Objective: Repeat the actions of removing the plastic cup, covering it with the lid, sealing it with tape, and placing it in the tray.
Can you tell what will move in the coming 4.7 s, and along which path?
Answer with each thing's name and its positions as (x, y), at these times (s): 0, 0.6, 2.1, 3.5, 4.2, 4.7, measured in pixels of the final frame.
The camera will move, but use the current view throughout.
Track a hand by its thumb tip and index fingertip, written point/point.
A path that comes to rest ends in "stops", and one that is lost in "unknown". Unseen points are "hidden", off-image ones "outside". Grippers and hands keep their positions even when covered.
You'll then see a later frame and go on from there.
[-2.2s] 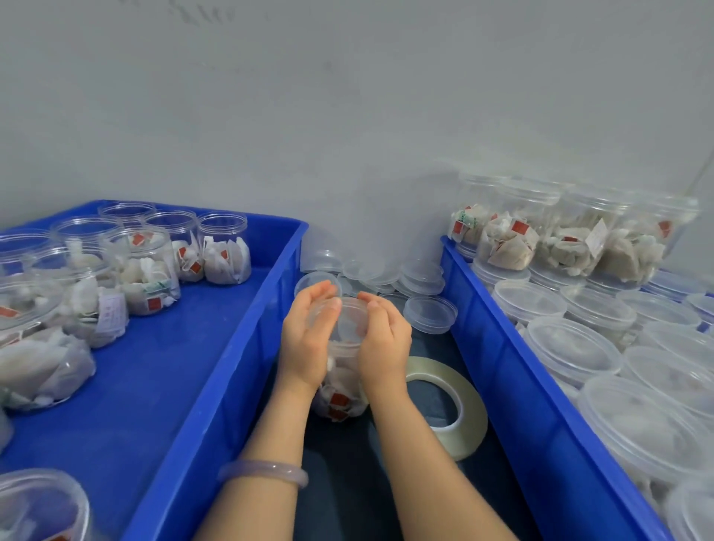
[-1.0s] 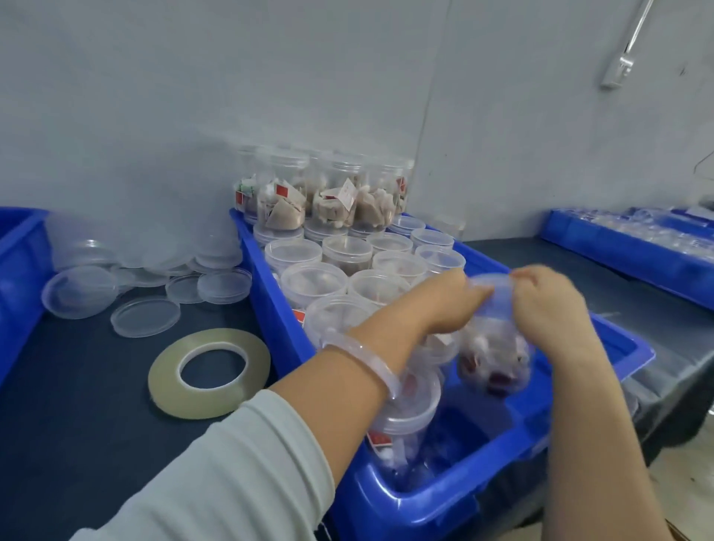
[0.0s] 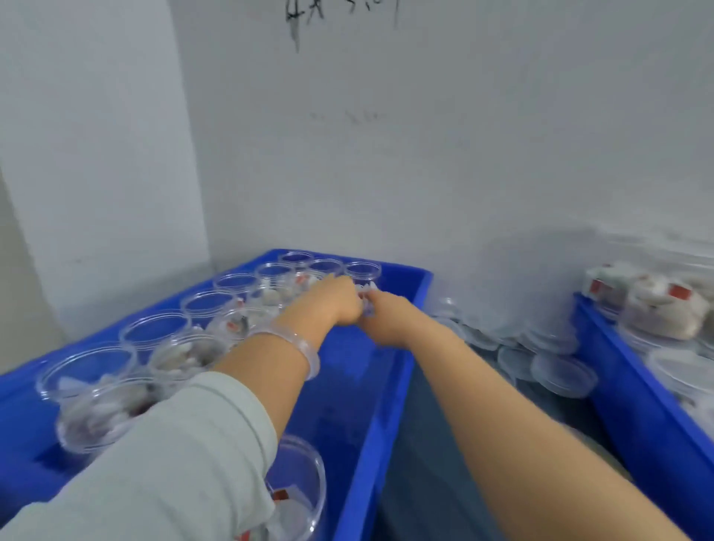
clear plastic jar of tea bags: (239, 327) (318, 312) (482, 403) (484, 415) (489, 386) (489, 386)
round clear plastic lid: (491, 380) (491, 380) (474, 359) (480, 367) (480, 352) (480, 352)
yellowish tape roll: (591, 455) (591, 455) (591, 455) (591, 455) (573, 463) (566, 457)
left hand: (350, 307)/(344, 305) (308, 305)/(301, 281) (440, 353)/(463, 348) (439, 359)/(471, 371) (505, 453)/(502, 429) (508, 443)/(517, 437)
right hand: (362, 317)/(360, 300) (357, 331)/(374, 307) (451, 350)/(452, 324) (449, 383)/(474, 334) (530, 479)/(533, 455) (530, 472)/(532, 445)

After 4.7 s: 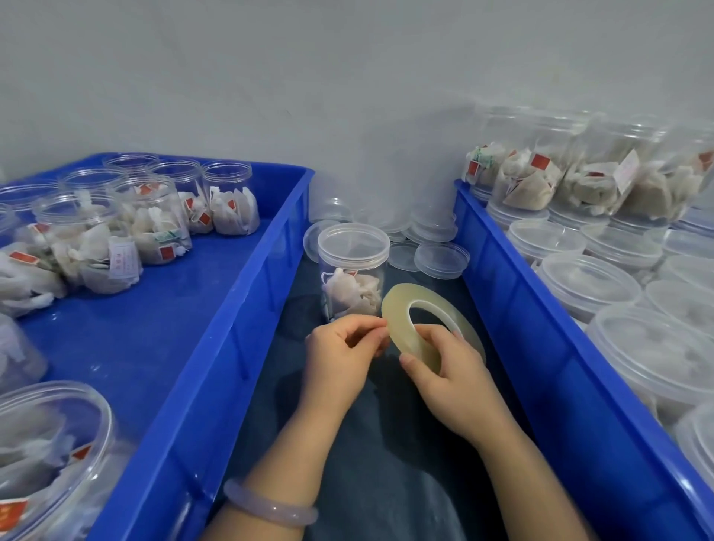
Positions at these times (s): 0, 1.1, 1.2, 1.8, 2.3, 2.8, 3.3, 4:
clear plastic jar of tea bags: (353, 279) (353, 279) (353, 279) (356, 269) (359, 277) (358, 299) (376, 303) (369, 322)
round clear plastic lid: (354, 243) (354, 243) (354, 243) (355, 242) (359, 244) (360, 249) (376, 248) (378, 266)
yellowish tape roll: (432, 330) (442, 300) (445, 279) (425, 255) (431, 269) (431, 264) (457, 289) (468, 295)
left hand: (381, 330)/(389, 321) (400, 284)/(405, 298) (389, 257)/(387, 260) (400, 280)/(357, 239) (394, 264)/(358, 241) (365, 255)/(344, 234) (403, 263)/(374, 233) (385, 269)/(381, 247)
right hand: (401, 351)/(405, 326) (403, 289)/(400, 290) (411, 270)/(411, 277) (380, 267)/(379, 271) (381, 265)/(389, 269) (386, 258)/(397, 245) (389, 252)/(399, 228) (405, 272)/(394, 253)

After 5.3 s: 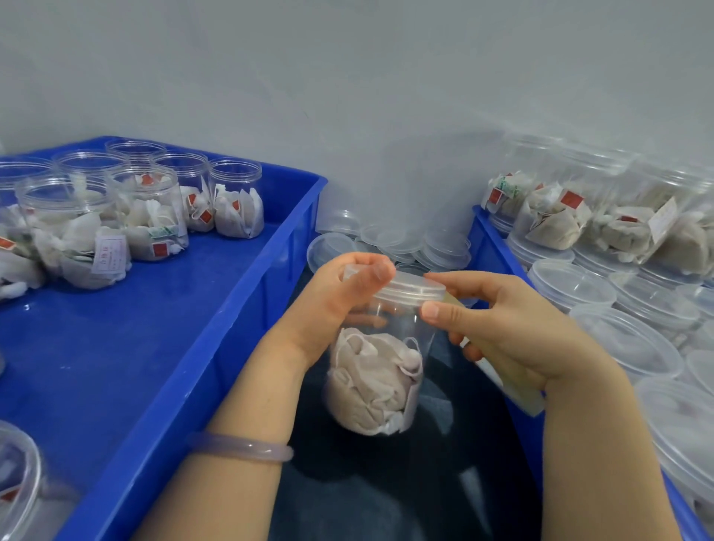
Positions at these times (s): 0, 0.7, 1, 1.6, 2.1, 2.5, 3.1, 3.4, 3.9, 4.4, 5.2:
clear plastic jar of tea bags: (379, 355) (367, 333) (374, 346) (368, 341) (365, 349) (376, 344) (357, 321) (355, 322) (355, 321) (355, 320) (357, 328)
round clear plastic lid: (396, 283) (377, 273) (385, 279) (376, 287) (371, 284) (368, 282) (364, 280) stops
yellowish tape roll: (491, 352) (481, 347) (489, 355) (447, 350) (452, 354) (445, 350) (443, 371) stops
left hand: (403, 276)/(391, 266) (400, 295)/(366, 241) (403, 291)/(387, 256) (415, 335)/(384, 236) (412, 336)/(409, 292) (399, 311)/(404, 294) (339, 223)/(339, 229) (312, 260)/(348, 275) (308, 269)/(346, 274) (307, 270)/(346, 275) (335, 244)/(351, 247)
right hand: (430, 318)/(408, 276) (411, 316)/(399, 263) (432, 307)/(410, 272) (395, 343)/(396, 278) (400, 350)/(414, 296) (425, 351)/(411, 330) (374, 354)/(392, 327) (388, 316)/(393, 288) (402, 318)/(401, 320) (401, 319)/(396, 315) (395, 239)/(372, 242)

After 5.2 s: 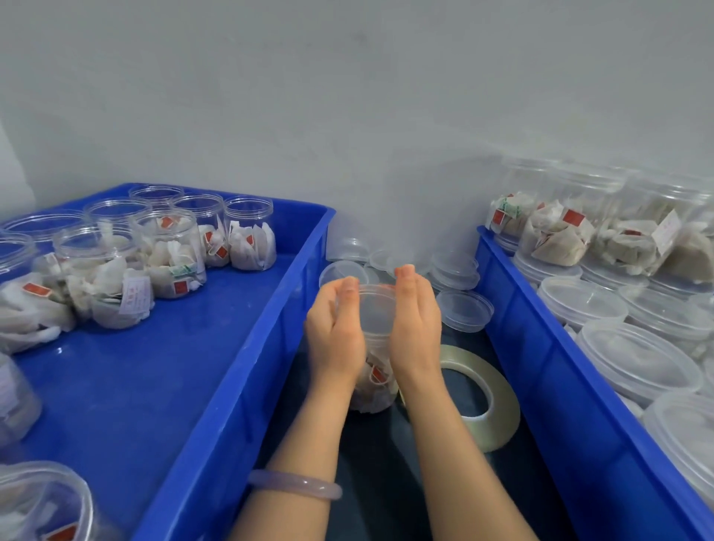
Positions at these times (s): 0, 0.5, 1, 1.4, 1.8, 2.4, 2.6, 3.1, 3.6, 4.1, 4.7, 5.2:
clear plastic jar of tea bags: (374, 355) (373, 355) outside outside outside outside hidden hidden hidden hidden hidden hidden
clear plastic jar of tea bags: (171, 254) (171, 254) (171, 254) (171, 254) (171, 254) (171, 254) (171, 254) (171, 254) (218, 243) (351, 271) (373, 346) (372, 343)
round clear plastic lid: (376, 309) (374, 313) outside outside outside outside hidden hidden hidden hidden hidden hidden
round clear plastic lid: (464, 309) (464, 309) (464, 309) (464, 309) (464, 309) (464, 309) (464, 309) (464, 309) (464, 309) (464, 309) (460, 307) (449, 306)
left hand: (348, 275)/(363, 277) (348, 290)/(363, 280) outside outside outside outside outside (230, 219)/(229, 218) (212, 205)/(211, 213) (388, 247)/(364, 210) (362, 301)/(361, 264) (358, 302)/(346, 275)
right hand: (405, 268)/(384, 271) (399, 292)/(378, 281) outside outside outside outside outside (245, 246)/(236, 220) (223, 238)/(233, 212) (363, 330)/(393, 306) (442, 319)/(450, 294) (439, 319)/(438, 309)

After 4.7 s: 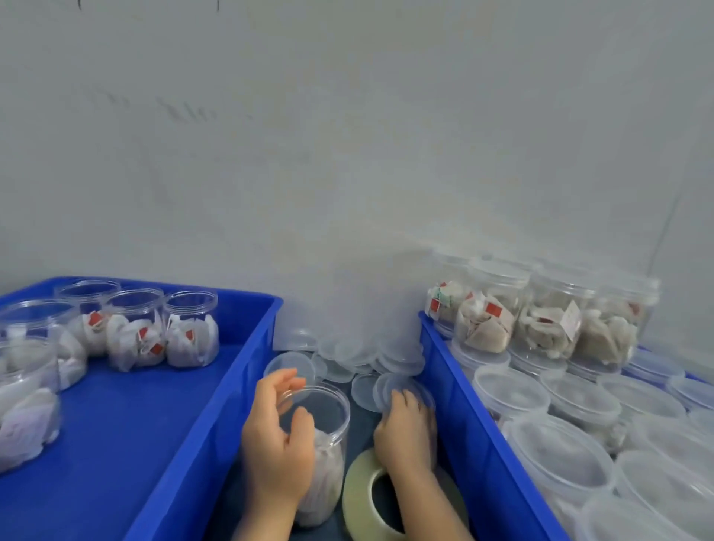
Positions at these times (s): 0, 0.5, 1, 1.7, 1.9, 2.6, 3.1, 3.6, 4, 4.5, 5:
clear plastic jar of tea bags: (315, 457) (310, 461) (309, 463) (308, 467) (312, 468) (307, 473) (304, 486) (302, 473) (304, 472) (302, 442) (303, 440)
round clear plastic lid: (406, 397) (394, 398) (388, 398) (297, 405) (298, 405) (297, 411) (297, 409) (293, 422) (302, 419) (304, 401) (307, 397)
yellowish tape roll: (399, 500) (399, 500) (399, 500) (399, 500) (399, 500) (399, 500) (399, 500) (399, 500) (399, 500) (409, 517) (407, 509)
left hand: (299, 411)/(299, 371) (292, 417)/(284, 381) (297, 419)/(283, 384) (268, 408)/(289, 387) (267, 404)/(300, 397) (252, 416)/(293, 398) (271, 421)/(292, 426) (272, 408)/(295, 418) (251, 414)/(302, 415) (278, 433)/(265, 419) (353, 518)/(355, 493)
right hand: (389, 413)/(396, 383) (385, 414)/(385, 400) (380, 389)/(387, 367) (313, 386)/(293, 358) (258, 408)/(281, 373) (249, 420)/(263, 392) (259, 399)/(281, 381) (248, 445)/(321, 412) (254, 440)/(326, 367) outside/(381, 521) (357, 531)/(374, 503)

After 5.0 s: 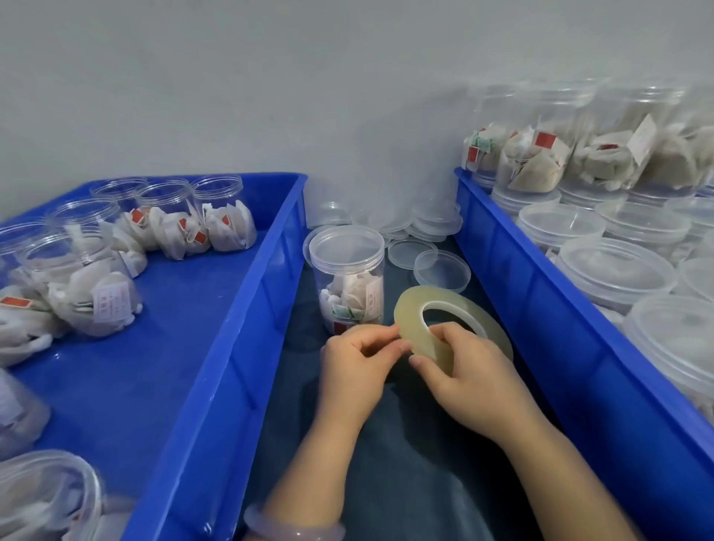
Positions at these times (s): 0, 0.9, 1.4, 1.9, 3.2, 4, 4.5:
clear plastic jar of tea bags: (349, 283) (349, 283) (352, 278) (353, 282) (376, 308) (373, 316) (372, 319)
round clear plastic lid: (347, 247) (347, 247) (348, 246) (351, 248) (376, 245) (375, 261) (385, 259)
yellowish tape roll: (452, 332) (445, 315) (423, 264) (418, 267) hidden (460, 307) (496, 294)
left hand: (403, 343)/(403, 324) (407, 314)/(398, 326) (403, 293)/(347, 239) (397, 283)/(344, 245) (380, 256)/(372, 240) (395, 252)/(377, 255) (386, 255)/(373, 232)
right hand: (408, 350)/(421, 331) (407, 321)/(400, 312) (384, 270)/(382, 273) (375, 270)/(382, 274) (422, 250)/(407, 233) (382, 261)/(390, 267) (407, 268)/(407, 245)

